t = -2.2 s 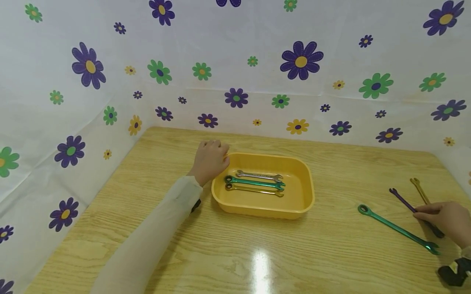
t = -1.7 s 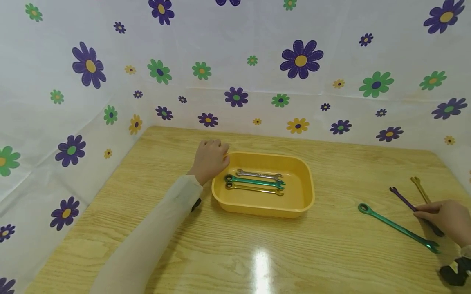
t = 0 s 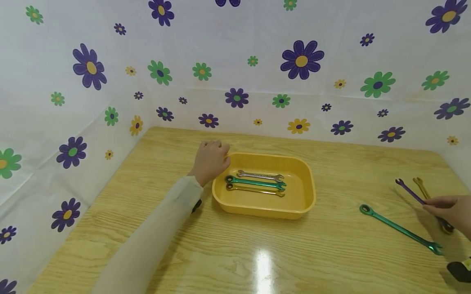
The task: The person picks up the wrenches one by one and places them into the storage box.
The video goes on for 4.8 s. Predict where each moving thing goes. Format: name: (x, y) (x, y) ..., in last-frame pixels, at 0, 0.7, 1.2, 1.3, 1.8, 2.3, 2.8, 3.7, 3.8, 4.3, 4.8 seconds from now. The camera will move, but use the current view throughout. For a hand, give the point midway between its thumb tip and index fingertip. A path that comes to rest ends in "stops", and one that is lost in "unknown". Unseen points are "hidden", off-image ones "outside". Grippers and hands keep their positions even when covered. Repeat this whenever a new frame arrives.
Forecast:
purple wrench: (420, 201) (418, 186) (398, 177) (395, 176) (370, 168) (345, 168) (315, 167) (271, 174) (268, 176) (261, 184) (258, 189)

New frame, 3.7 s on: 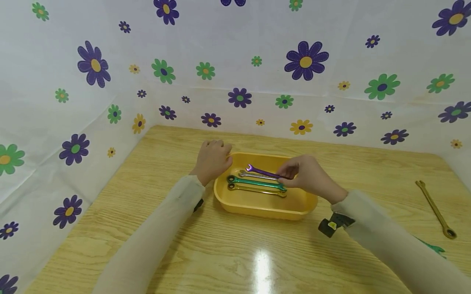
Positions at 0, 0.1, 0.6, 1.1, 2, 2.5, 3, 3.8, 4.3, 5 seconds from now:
purple wrench: (274, 175) (271, 176) (264, 184) (260, 189) (258, 192) (255, 193) (255, 195) (255, 196) (255, 196) (258, 190)
right hand: (270, 178) (267, 179) (258, 184) (254, 188) (251, 190) (249, 191) (248, 194) (248, 195) (248, 194) (250, 186)

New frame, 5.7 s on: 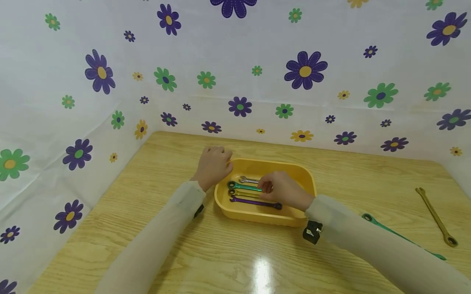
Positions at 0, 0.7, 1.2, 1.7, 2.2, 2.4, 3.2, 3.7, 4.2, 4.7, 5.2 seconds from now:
right hand: (250, 191) (256, 193) (266, 181) (280, 170) (305, 161) (320, 160) (368, 156) (391, 159) (404, 162) (415, 168) (424, 174)

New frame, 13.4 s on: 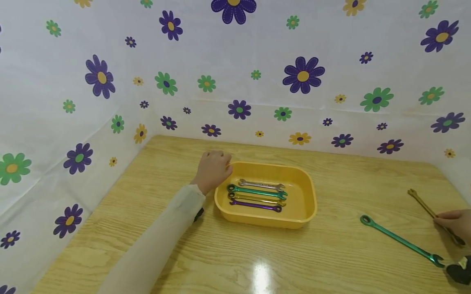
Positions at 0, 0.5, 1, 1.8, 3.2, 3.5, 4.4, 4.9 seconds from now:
long gold wrench: hidden hidden (422, 194) (385, 185) (297, 178) (283, 180) (263, 200) (260, 207)

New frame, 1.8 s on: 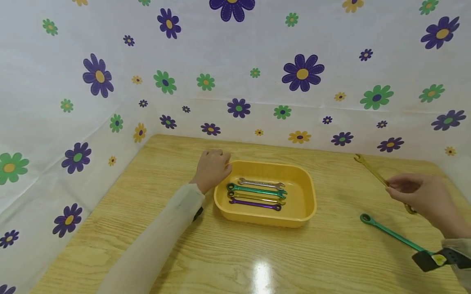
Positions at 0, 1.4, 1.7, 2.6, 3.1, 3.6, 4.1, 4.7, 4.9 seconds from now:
long gold wrench: (385, 183) (296, 176) (283, 179) (263, 199) (259, 206) (257, 207) stops
right hand: (370, 184) (293, 180) (280, 183) (260, 198) (254, 202) (251, 205) stops

